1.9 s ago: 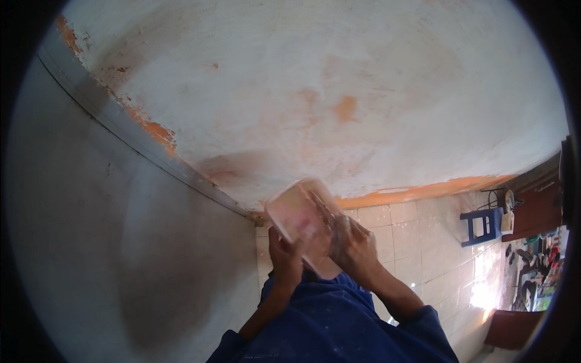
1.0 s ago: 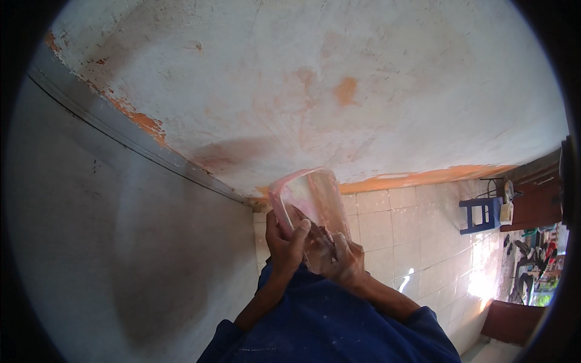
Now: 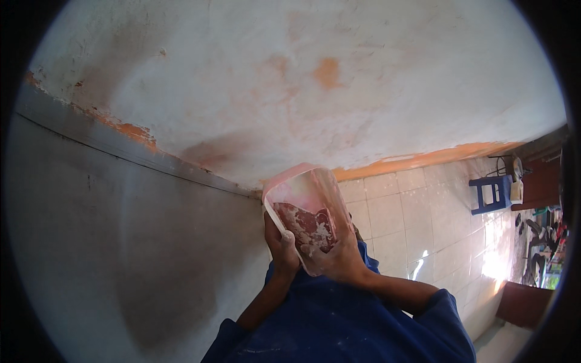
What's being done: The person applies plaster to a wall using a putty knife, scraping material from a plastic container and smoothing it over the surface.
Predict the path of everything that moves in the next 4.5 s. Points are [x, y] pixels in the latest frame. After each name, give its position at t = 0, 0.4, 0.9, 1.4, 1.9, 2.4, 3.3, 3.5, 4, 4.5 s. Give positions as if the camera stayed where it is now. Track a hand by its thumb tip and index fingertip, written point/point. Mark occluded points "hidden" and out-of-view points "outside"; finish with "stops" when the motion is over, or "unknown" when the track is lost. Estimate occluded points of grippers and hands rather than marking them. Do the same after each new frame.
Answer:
pink plastic container: [307, 215] [307, 217] [316, 218] [299, 218] [289, 220] [302, 222] [303, 205] [302, 202] [315, 192] [321, 183]
red plaster-stained putty knife: [309, 228] [308, 226] [324, 227] [326, 230] [316, 229] [308, 228] [352, 188] [351, 186] [356, 153] [359, 138]
left hand: [280, 231]/[279, 203] [277, 229]/[277, 202] [317, 226]/[292, 201] [284, 215]/[276, 202] [258, 226]/[268, 204] [274, 225]/[273, 205] [282, 205]/[295, 197] [291, 206]/[299, 200] [309, 195]/[310, 193] [316, 188]/[317, 184]
right hand: [315, 243]/[320, 233] [310, 244]/[317, 220] [314, 247]/[316, 235] [326, 249]/[322, 244] [321, 250]/[322, 244] [307, 247]/[306, 240] [351, 203]/[345, 194] [347, 198]/[344, 187] [350, 154]/[350, 150] [354, 133]/[350, 127]

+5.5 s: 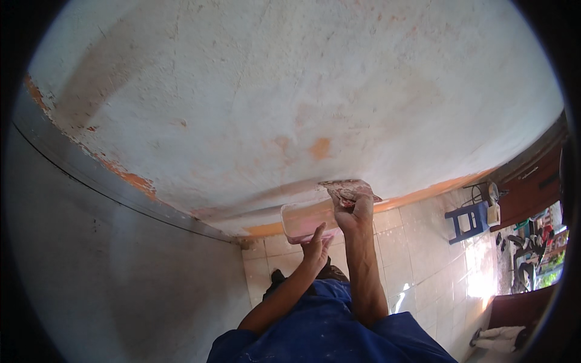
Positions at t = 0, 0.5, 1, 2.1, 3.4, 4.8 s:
red plaster-stained putty knife: [348, 191] [338, 203] [344, 195] [340, 200] [354, 185] [344, 201]
right hand: [349, 187]/[347, 181] [330, 211]/[334, 202] [336, 197]/[335, 191] [336, 203]/[332, 198] [352, 184]/[348, 176] [335, 208]/[336, 206]

